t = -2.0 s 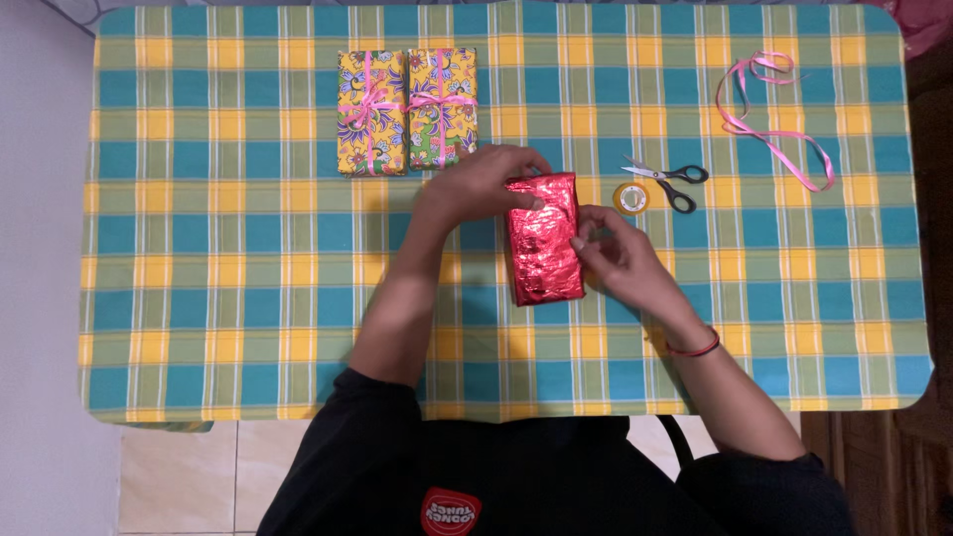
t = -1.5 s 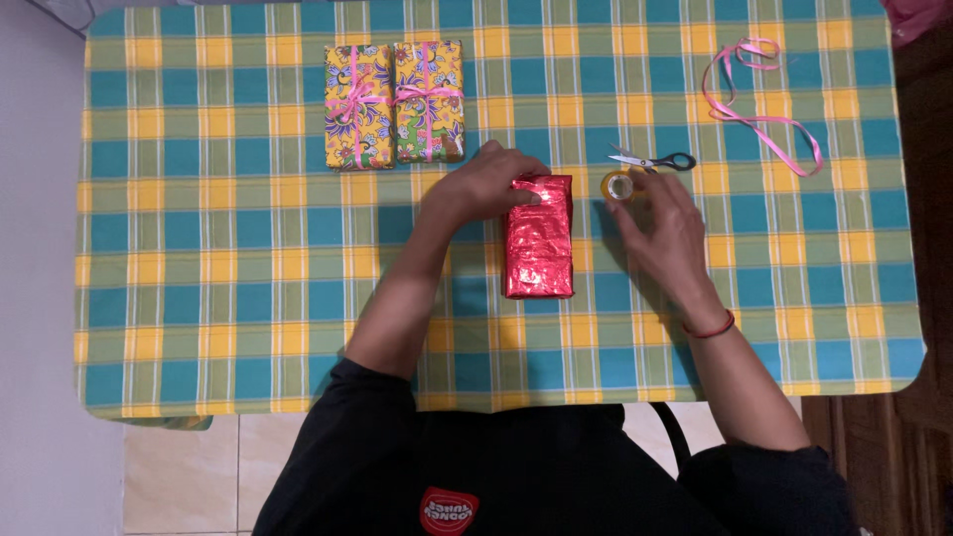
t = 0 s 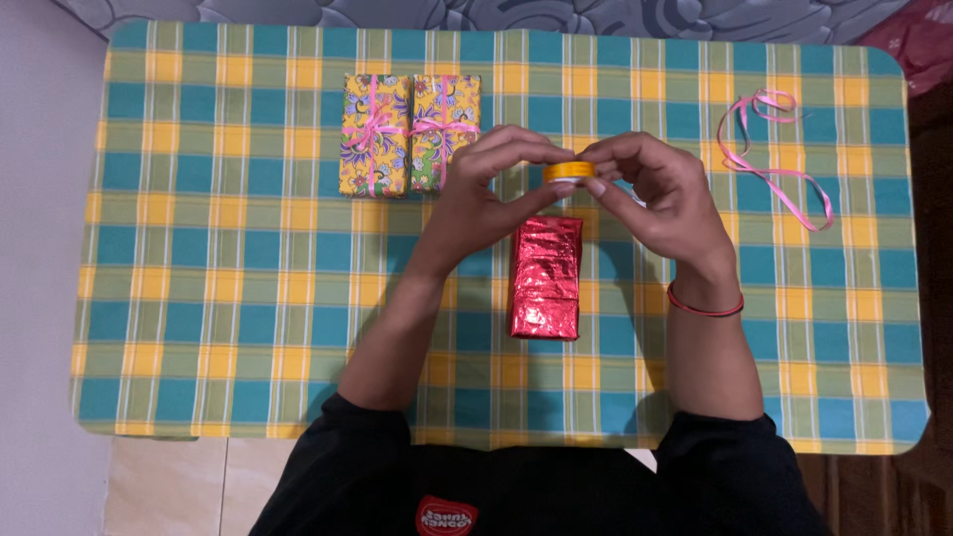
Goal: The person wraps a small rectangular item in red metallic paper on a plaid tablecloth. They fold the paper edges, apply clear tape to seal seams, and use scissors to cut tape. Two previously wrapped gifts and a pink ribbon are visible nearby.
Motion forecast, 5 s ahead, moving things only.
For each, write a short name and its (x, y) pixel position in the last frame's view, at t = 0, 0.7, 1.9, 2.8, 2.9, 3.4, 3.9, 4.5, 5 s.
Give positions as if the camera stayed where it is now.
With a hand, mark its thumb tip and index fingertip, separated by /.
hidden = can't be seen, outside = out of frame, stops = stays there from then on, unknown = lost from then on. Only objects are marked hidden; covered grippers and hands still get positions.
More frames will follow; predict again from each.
yellowish roll of clear tape: (569, 174) (566, 158) (566, 163) (559, 158) (560, 158) (566, 161) (563, 167) (562, 193) (559, 191)
left hand: (567, 193)/(567, 157) (558, 188)/(569, 154) (564, 185)/(575, 161) (560, 182)/(570, 156) (558, 184)/(570, 157) (562, 186)/(571, 157) (569, 191)/(567, 159) (563, 227)/(561, 184) (568, 214)/(571, 181)
right hand: (594, 185)/(590, 159) (593, 177)/(604, 157) (591, 170)/(601, 160) (590, 164)/(593, 152) (588, 166)/(596, 154) (596, 161)/(599, 152) (605, 151)/(601, 149) (598, 165)/(592, 161) (596, 175)/(589, 170)

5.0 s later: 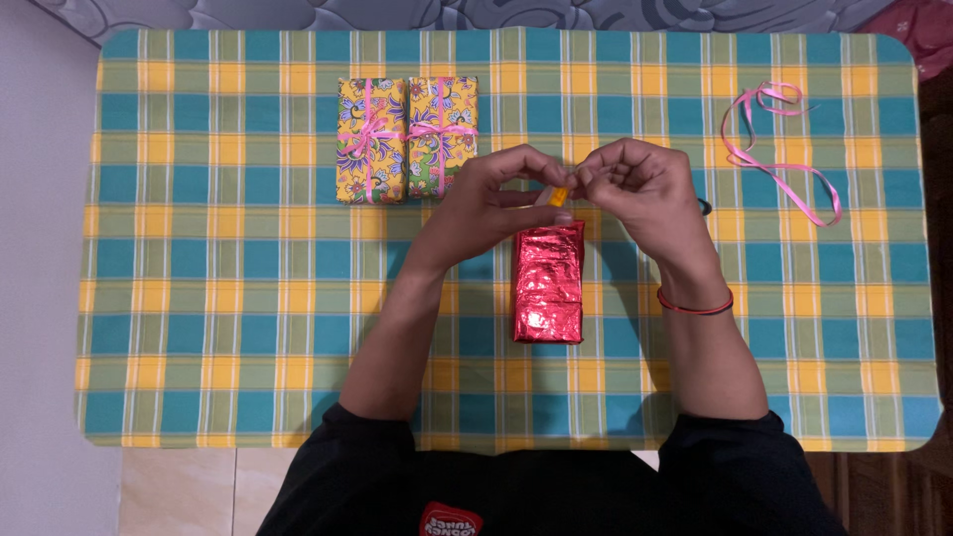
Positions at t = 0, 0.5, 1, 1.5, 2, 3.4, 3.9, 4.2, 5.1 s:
yellowish roll of clear tape: (554, 195) (553, 193) (549, 171) (552, 177) (555, 174) (562, 210) (563, 216) (564, 218) (556, 196)
black-handled scissors: (704, 207) (704, 207) (704, 207) (704, 207) (704, 207) (651, 244) (628, 236) (629, 240) (657, 211)
left hand: (563, 218)/(565, 184) (562, 220)/(576, 177) (559, 200)/(563, 142) (567, 208)/(572, 139) (570, 202)/(570, 138) (573, 237)/(591, 181) (572, 243)/(594, 191) (571, 244)/(594, 187) (566, 218)/(579, 149)
right hand: (591, 176)/(585, 171) (590, 174)/(583, 170) (571, 176)/(565, 179) (563, 185)/(557, 184) (664, 182)/(681, 155) (664, 262)/(658, 254) (647, 260)/(648, 257) (644, 264)/(640, 261) (663, 234)/(677, 210)

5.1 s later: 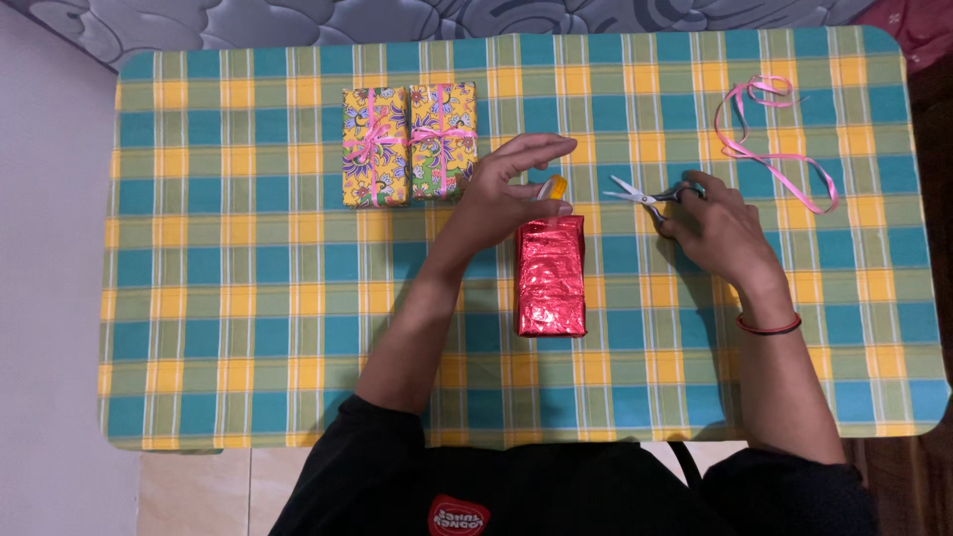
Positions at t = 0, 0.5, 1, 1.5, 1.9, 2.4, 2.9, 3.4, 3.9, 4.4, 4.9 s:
red foil-wrapped box: (551, 275) (551, 275) (551, 275) (551, 275) (551, 275) (551, 275) (551, 275) (551, 275) (556, 272) (563, 217) (563, 217)
yellowish roll of clear tape: (554, 191) (591, 204) (596, 205) (606, 219) (615, 231) stops
left hand: (565, 212)/(574, 145) (597, 228)/(607, 155) (584, 204)/(587, 150) (566, 186)/(574, 147) (572, 196)/(584, 159) (573, 197)/(583, 163) (578, 204)/(589, 168) (601, 242)/(568, 181) (591, 270)/(580, 201) (586, 241)/(591, 173) (581, 243)/(586, 180)
right hand: (664, 227)/(677, 203) (589, 242)/(614, 174) (601, 231)/(608, 180) (602, 230)/(606, 183) (594, 164)/(590, 150) (591, 160)/(590, 155) (599, 154)/(598, 153) (615, 146)/(616, 144) (618, 146)/(621, 144) (615, 166)/(622, 157) (598, 171)/(609, 165)

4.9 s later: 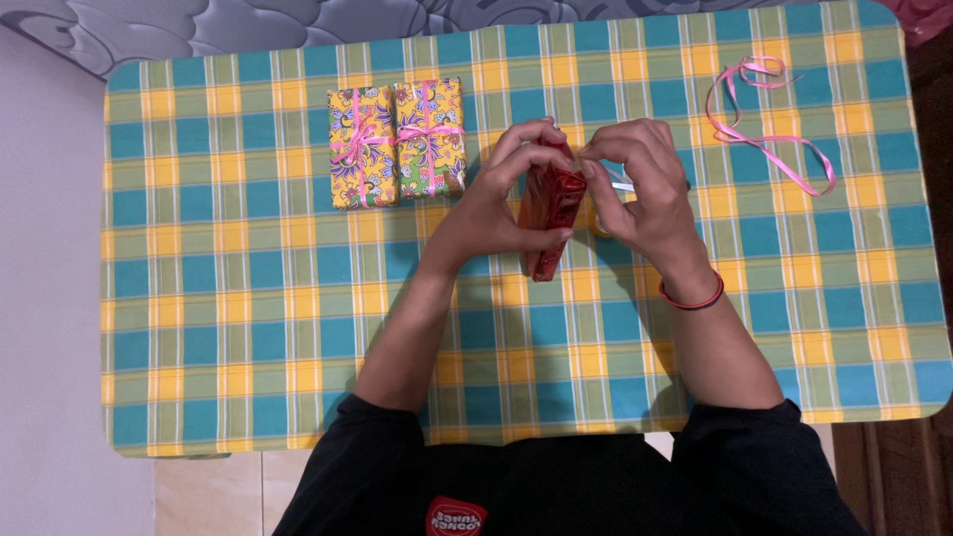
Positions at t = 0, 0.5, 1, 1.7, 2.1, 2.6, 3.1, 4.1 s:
left hand: (571, 234)/(572, 170) (568, 233)/(566, 163) (568, 233)/(568, 164) (567, 233)/(566, 165) (567, 233)/(565, 163) (563, 229)/(563, 159) (570, 229)/(562, 152) (569, 232)/(564, 148)
right hand: (585, 160)/(594, 154) (579, 170)/(586, 162) (578, 184)/(581, 174) (580, 190)/(585, 178) (579, 201)/(585, 180) (573, 214)/(578, 187) (558, 229)/(571, 183) (576, 190)/(582, 168)

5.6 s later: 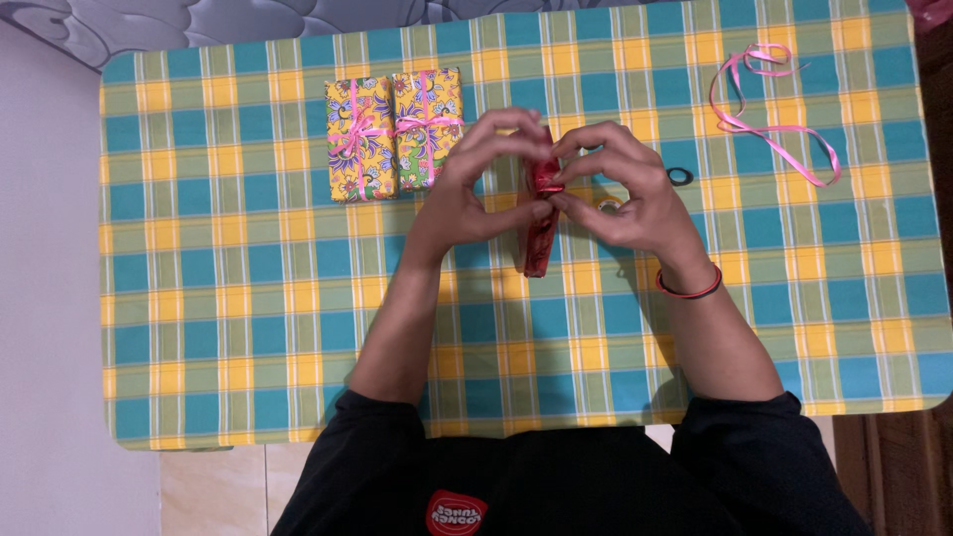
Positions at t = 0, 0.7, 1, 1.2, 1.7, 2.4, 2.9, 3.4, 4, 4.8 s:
red foil-wrapped box: (541, 199) (545, 203) (532, 220) (535, 223) (541, 236) stops
yellowish roll of clear tape: (605, 213) (605, 213) (605, 213) (605, 213) (605, 211) (589, 166) (575, 156) (556, 144) (548, 143) (558, 150)
left hand: (547, 212)/(549, 158) (537, 217)/(540, 167) (534, 213)/(526, 164) (536, 212)/(521, 167) (538, 225)/(519, 178) (547, 218)/(527, 159) (553, 172)/(557, 146) (553, 174)/(550, 144) (554, 174)/(554, 145) (565, 185)/(559, 156)
right hand: (559, 204)/(562, 181) (594, 200)/(585, 110) (620, 176)/(615, 159) (610, 199)/(618, 183) (613, 209)/(617, 183) (597, 165)/(597, 130) (578, 172)/(577, 142) (586, 159)/(596, 129) (576, 164)/(572, 144) (585, 166)/(593, 159)

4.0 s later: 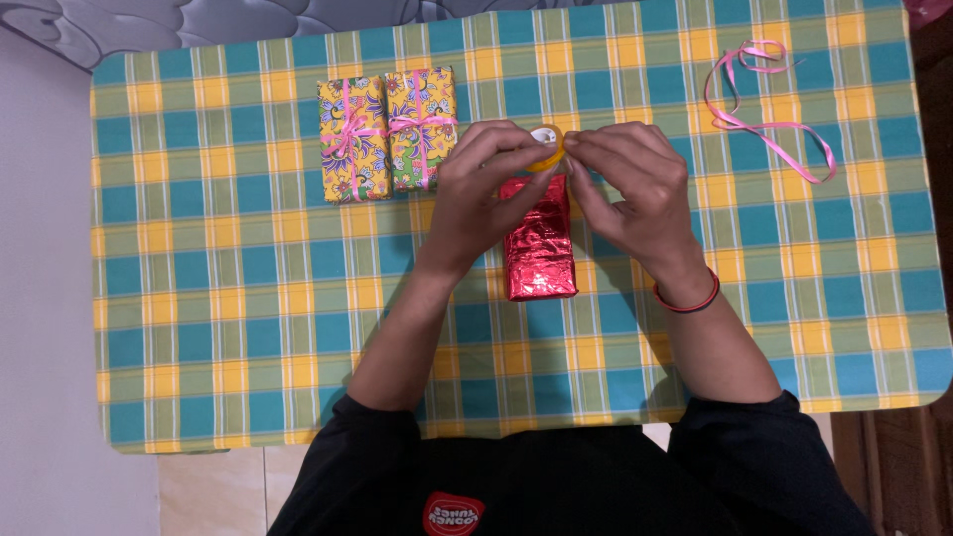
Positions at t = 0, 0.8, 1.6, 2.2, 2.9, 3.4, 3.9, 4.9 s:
yellowish roll of clear tape: (543, 146) (553, 153) (548, 152) (551, 158) (545, 198) (551, 204) (551, 201) (531, 159)
left hand: (550, 174)/(550, 145) (562, 185)/(556, 155) (561, 182)/(553, 154) (564, 189)/(557, 149) (548, 236)/(563, 166) (553, 242)/(576, 170) (553, 234)/(582, 170) (548, 192)/(536, 112)
right hand: (573, 163)/(569, 143) (582, 165)/(591, 157) (575, 156)/(576, 145) (579, 153)/(587, 150) (591, 159)/(583, 168) (592, 159)/(583, 164) (590, 158)/(585, 162) (661, 215)/(677, 172)

